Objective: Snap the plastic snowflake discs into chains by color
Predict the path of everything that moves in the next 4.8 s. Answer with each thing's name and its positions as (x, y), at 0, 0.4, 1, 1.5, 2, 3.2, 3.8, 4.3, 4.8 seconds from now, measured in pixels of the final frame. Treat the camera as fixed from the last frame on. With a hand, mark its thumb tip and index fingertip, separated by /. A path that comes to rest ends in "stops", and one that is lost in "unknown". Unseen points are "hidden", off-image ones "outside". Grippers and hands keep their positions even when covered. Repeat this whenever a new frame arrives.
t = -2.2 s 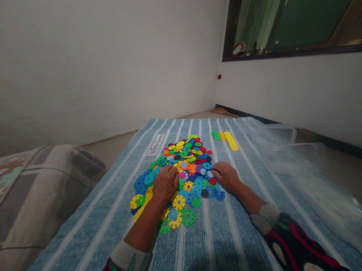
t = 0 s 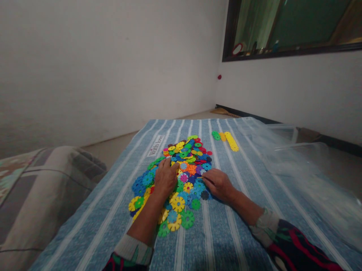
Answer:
small golden-yellow snowflake disc: (200, 178) (200, 177) (200, 178) (201, 178) (201, 175) (202, 176) (224, 139) (222, 136) (222, 136)
small golden-yellow snowflake disc: hidden hidden (173, 168) (171, 169) (197, 175) (200, 178) (224, 140) stops
left hand: (175, 169)/(179, 166) (175, 169)/(177, 168) (175, 170)/(175, 171) (174, 172)/(173, 172) (195, 178)/(193, 180) (199, 180)/(202, 183) (187, 175)/(190, 176) (184, 176)/(186, 176) (185, 177)/(186, 177)
right hand: (203, 178)/(203, 182) (203, 178)/(203, 182) (203, 178)/(203, 182) (204, 178)/(203, 182) (203, 176)/(200, 178) (203, 178)/(199, 181) (225, 142)/(223, 144) (226, 138)/(224, 137) (226, 138)/(224, 136)

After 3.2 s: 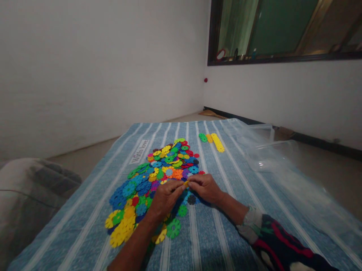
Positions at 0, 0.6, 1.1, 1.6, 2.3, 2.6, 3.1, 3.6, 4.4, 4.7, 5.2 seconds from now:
small golden-yellow snowflake disc: (187, 183) (210, 143) stops
small golden-yellow snowflake disc: (185, 184) (210, 143) stops
left hand: (185, 187)/(188, 189) (173, 182)/(176, 183) (170, 184)/(172, 184) (171, 184)/(173, 184) (168, 184)/(170, 183) (169, 185)/(171, 187) (172, 189)/(174, 188) (172, 196)/(178, 192) (171, 197)/(178, 192) stops
right hand: (190, 184)/(186, 187) (211, 145)/(210, 147) (213, 140)/(212, 140) (213, 141)/(212, 139) (199, 163)/(197, 164) (199, 170)/(197, 171) (199, 173)/(197, 174) stops

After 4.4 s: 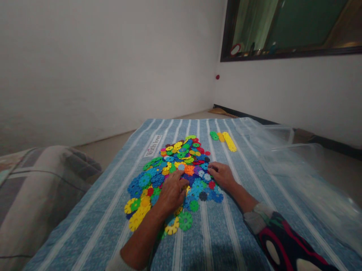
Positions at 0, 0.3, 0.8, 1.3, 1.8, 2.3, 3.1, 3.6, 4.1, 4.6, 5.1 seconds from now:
yellow snowflake disc: (187, 189) (187, 189) (187, 189) (187, 187) (187, 186) (187, 186) (187, 183) (193, 182) (199, 172) stops
yellow snowflake disc: (178, 209) (178, 209) (178, 209) (178, 209) (178, 209) (178, 209) (178, 209) (178, 209) (178, 209) (179, 207) (182, 199)
left hand: (182, 190)/(189, 186) (182, 189)/(188, 188) (182, 188)/(187, 187) (184, 185)/(187, 186) (182, 185)/(186, 187) (183, 185)/(185, 186) (186, 183)/(183, 188) (188, 182)/(188, 189) (182, 186)/(182, 189) (176, 210)/(175, 200) unknown
right hand: (209, 169)/(207, 171) (209, 169)/(207, 170) (210, 169)/(207, 171) (209, 169)/(207, 171) (209, 169)/(207, 170) (209, 169)/(206, 170) (210, 169)/(207, 170) (197, 181)/(195, 178) (203, 172)/(201, 174) stops

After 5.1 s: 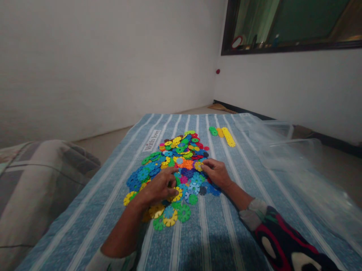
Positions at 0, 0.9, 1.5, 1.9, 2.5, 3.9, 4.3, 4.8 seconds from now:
yellow snowflake disc: (199, 166) (192, 175) (193, 175) (195, 173) (234, 144) stops
yellow snowflake disc: (180, 193) (188, 178) (190, 178) (192, 175) (234, 146) stops
right hand: (202, 166)/(201, 168) (193, 175)/(192, 176) (193, 175)/(192, 176) (195, 172)/(194, 172) (237, 142)/(234, 142) (235, 142)/(232, 140) (229, 148)/(232, 144) (230, 147)/(232, 145)

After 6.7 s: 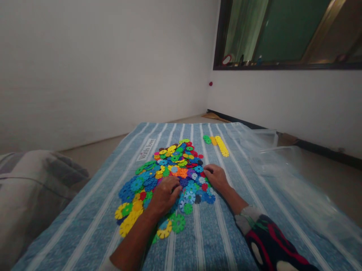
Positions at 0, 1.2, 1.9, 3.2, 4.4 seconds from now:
yellow snowflake disc: hidden hidden (165, 206) (165, 204) (182, 189)
left hand: (181, 186)/(181, 190) (182, 191)/(184, 191) (166, 188)/(168, 189) (166, 203)/(162, 201) (184, 188)/(180, 191)
right hand: (205, 171)/(202, 172) (205, 174)/(203, 175) (206, 174)/(203, 175) (206, 174)/(203, 175) (186, 187)/(184, 186)

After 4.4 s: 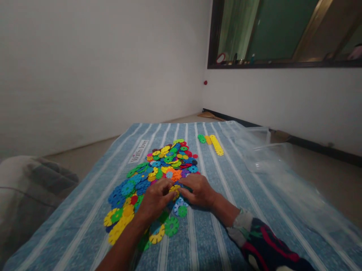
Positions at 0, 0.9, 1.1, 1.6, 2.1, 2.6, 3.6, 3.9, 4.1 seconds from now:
yellow snowflake disc: (175, 192) (175, 188) (177, 187) (219, 155) (221, 154) (222, 155) (221, 155) (221, 155) hidden
left hand: (177, 191)/(173, 194) (179, 189)/(177, 185) (179, 189)/(178, 185) (175, 187)/(174, 189) (175, 186)/(174, 192) (175, 188)/(173, 193) (175, 187)/(173, 193) (169, 184)/(167, 190) (167, 184)/(166, 190)
right hand: (179, 190)/(178, 188) (178, 189)/(175, 190) (179, 187)/(175, 190) (221, 154)/(218, 152) (223, 152)/(221, 150) (224, 154)/(223, 150) (222, 155)/(223, 153) (224, 156)/(224, 152) (215, 160)/(214, 156)

